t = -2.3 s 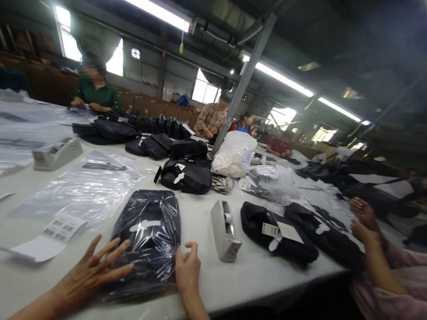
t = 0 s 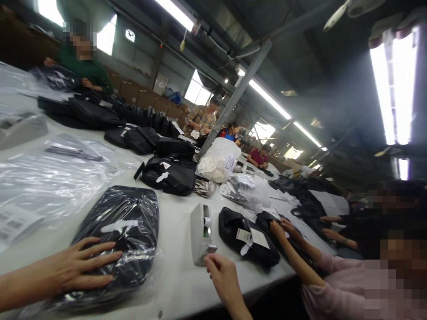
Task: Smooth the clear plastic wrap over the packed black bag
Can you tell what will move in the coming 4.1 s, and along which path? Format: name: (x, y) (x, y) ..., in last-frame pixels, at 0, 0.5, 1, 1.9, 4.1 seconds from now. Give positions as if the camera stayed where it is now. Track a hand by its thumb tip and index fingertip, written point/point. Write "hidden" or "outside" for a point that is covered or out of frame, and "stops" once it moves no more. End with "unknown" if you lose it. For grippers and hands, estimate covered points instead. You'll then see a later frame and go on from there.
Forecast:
black bag in clear plastic wrap: hidden (113, 243) (111, 240) (108, 236) (121, 239)
right hand: (204, 259)/(202, 268) (147, 242)/(139, 251) (133, 239)/(145, 232) (96, 264)/(83, 252) (200, 249)/(198, 255)

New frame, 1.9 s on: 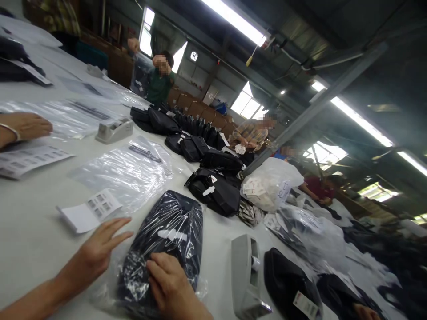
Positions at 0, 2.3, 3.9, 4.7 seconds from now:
black bag in clear plastic wrap: (165, 252) (169, 254) (167, 242) (171, 249)
left hand: (108, 249)/(132, 241) (138, 294)/(147, 268) (142, 252)/(132, 231) (180, 273)/(195, 257)
right hand: (152, 280)/(145, 263) (255, 315)/(248, 318) (192, 253)/(195, 239) (209, 251)/(209, 234)

